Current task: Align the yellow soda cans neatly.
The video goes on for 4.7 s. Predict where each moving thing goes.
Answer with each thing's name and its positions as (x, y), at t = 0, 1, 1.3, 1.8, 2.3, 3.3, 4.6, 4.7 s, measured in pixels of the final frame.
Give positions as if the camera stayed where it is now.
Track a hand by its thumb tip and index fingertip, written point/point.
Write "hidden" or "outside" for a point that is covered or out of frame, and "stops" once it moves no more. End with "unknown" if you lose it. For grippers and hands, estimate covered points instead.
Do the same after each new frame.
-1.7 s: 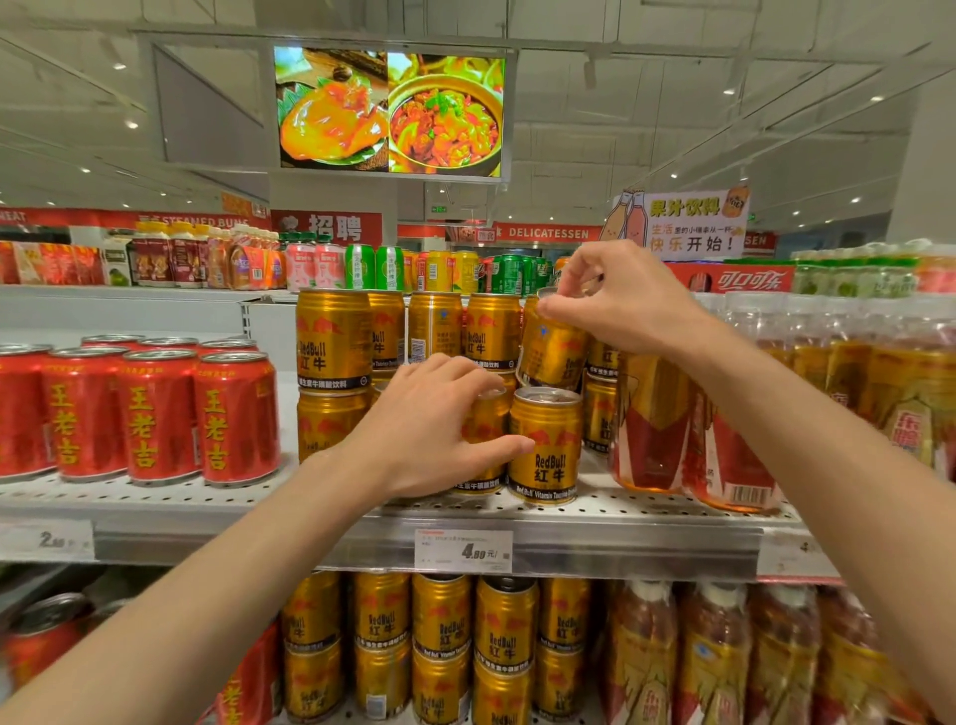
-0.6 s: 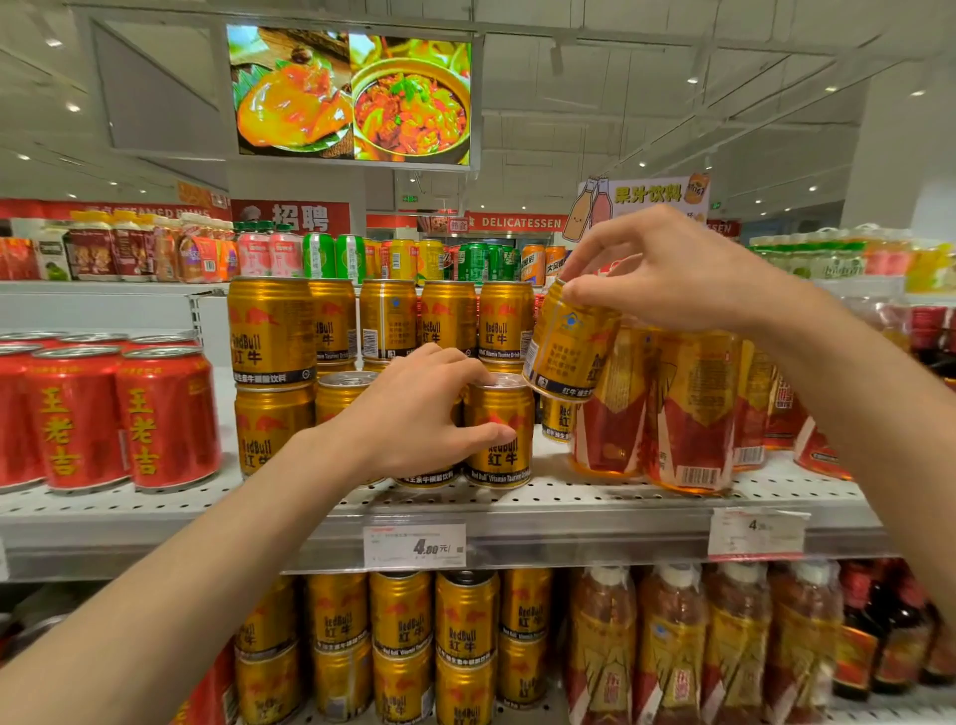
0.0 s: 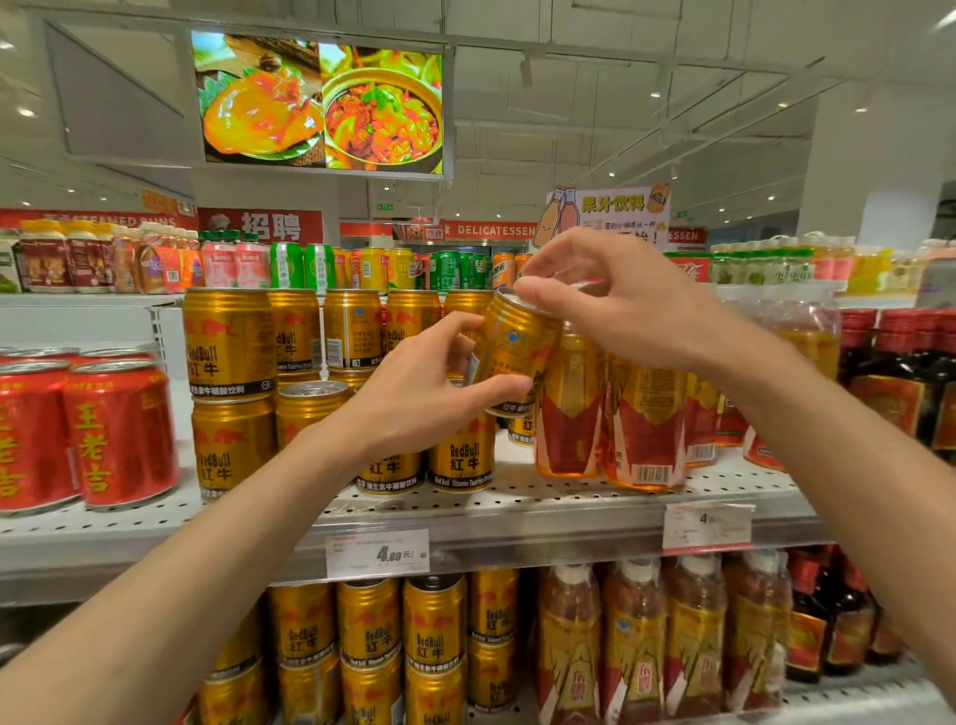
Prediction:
gold Red Bull can: (515, 351) (510, 348) (490, 340) (482, 342) (474, 341) (536, 349) (528, 433) (527, 434)
yellow and red plastic drink bottle: (568, 389) (568, 389) (571, 383) (590, 385) (598, 381) stops
yellow and red plastic drink bottle: (650, 393) (650, 393) (661, 392) (667, 393) (674, 384) stops
left hand: (532, 377)/(497, 322) (534, 363)/(485, 310) (516, 354)/(465, 302) (507, 356)/(458, 310) (491, 354)/(457, 311) (482, 413)/(465, 383) (482, 425)/(465, 385) (481, 426)/(465, 384)
right hand: (522, 280)/(524, 269) (621, 382)/(632, 310) (535, 372)/(557, 281) (548, 389)/(563, 270) (562, 327)/(566, 272) (522, 317)/(536, 294) (501, 437)/(504, 373) (499, 435)/(509, 374)

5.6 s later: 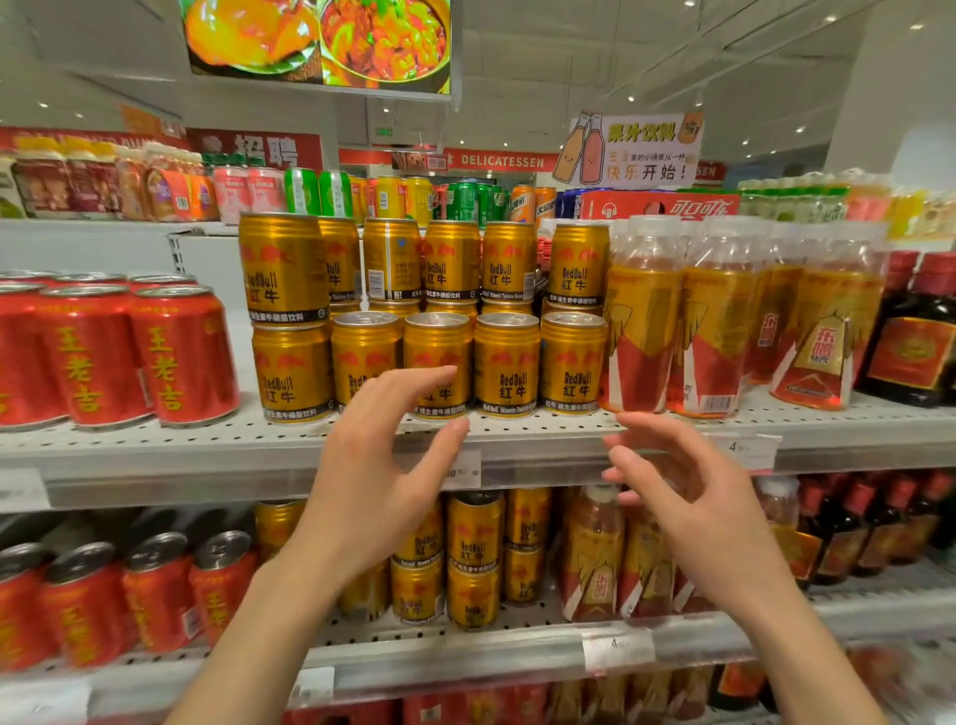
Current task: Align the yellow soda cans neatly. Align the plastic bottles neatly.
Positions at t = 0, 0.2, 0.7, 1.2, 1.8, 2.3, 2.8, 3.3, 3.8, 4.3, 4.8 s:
yellow and red plastic drink bottle: (829, 317) (829, 317) (829, 317) (829, 317) (871, 320) (904, 320) (946, 315) stops
yellow and red plastic drink bottle: hidden hidden (751, 313) (751, 313) (751, 313) (751, 313) (734, 314) (779, 320) (772, 319) (772, 319) (761, 319)
left hand: (463, 421)/(457, 370) (439, 534)/(441, 495) (568, 564)/(565, 538) (720, 428)/(711, 393) (758, 346)/(678, 236) (750, 351)/(682, 237) (753, 338)/(695, 218) stops
right hand: (617, 454)/(615, 420) (616, 563)/(612, 537) (721, 563)/(710, 543) (832, 439)/(818, 420) (825, 361)/(919, 278) (856, 350)/(927, 289) (742, 245)/(746, 204) (802, 247)/(802, 197) (776, 302)/(814, 199) (772, 340)/(818, 233) (773, 346)/(801, 259)

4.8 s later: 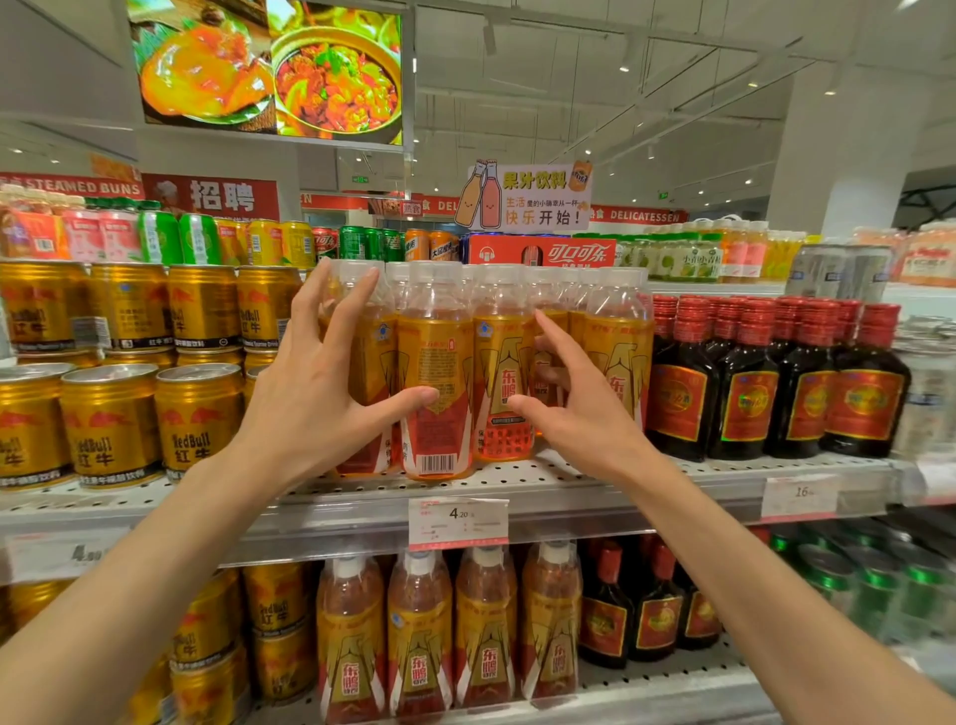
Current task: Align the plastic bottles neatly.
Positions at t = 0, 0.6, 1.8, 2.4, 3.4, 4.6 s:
yellow and red plastic drink bottle: (363, 371) (363, 371) (361, 371) (359, 372) (364, 372) (402, 370)
yellow and red plastic drink bottle: (436, 374) (436, 374) (441, 373) (461, 369) (471, 351) (471, 351)
yellow and red plastic drink bottle: (505, 366) (498, 365) (556, 368) stops
left hand: (432, 393)/(374, 264) (434, 388)/(378, 271) (386, 329)/(348, 239) (380, 332)/(336, 235) (404, 347)/(346, 237) (415, 339)/(385, 254)
right hand: (509, 396)/(536, 303) (483, 419)/(524, 338) (396, 394)/(470, 278) (447, 417)/(486, 292) (462, 363)/(455, 248) (523, 302)/(531, 244)

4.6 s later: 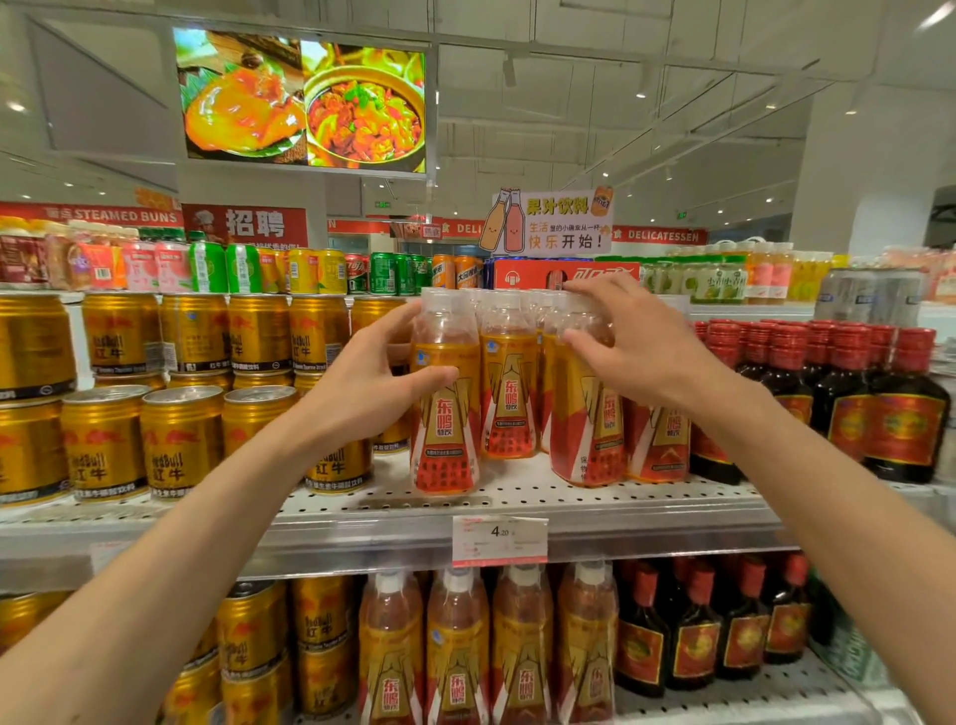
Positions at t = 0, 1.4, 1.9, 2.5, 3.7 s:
yellow and red plastic drink bottle: (660, 392) (656, 390) (630, 391) (590, 391) (605, 391)
yellow and red plastic drink bottle: (589, 390) (518, 392) stops
left hand: (459, 365)/(430, 285) (468, 398)/(436, 354) (474, 402)/(422, 347) (482, 409)/(408, 349) (482, 458)/(434, 377)
right hand: (559, 329)/(565, 274) (629, 405)/(692, 325) (602, 402)/(679, 324) (580, 407)/(623, 360) (580, 457)/(613, 393)

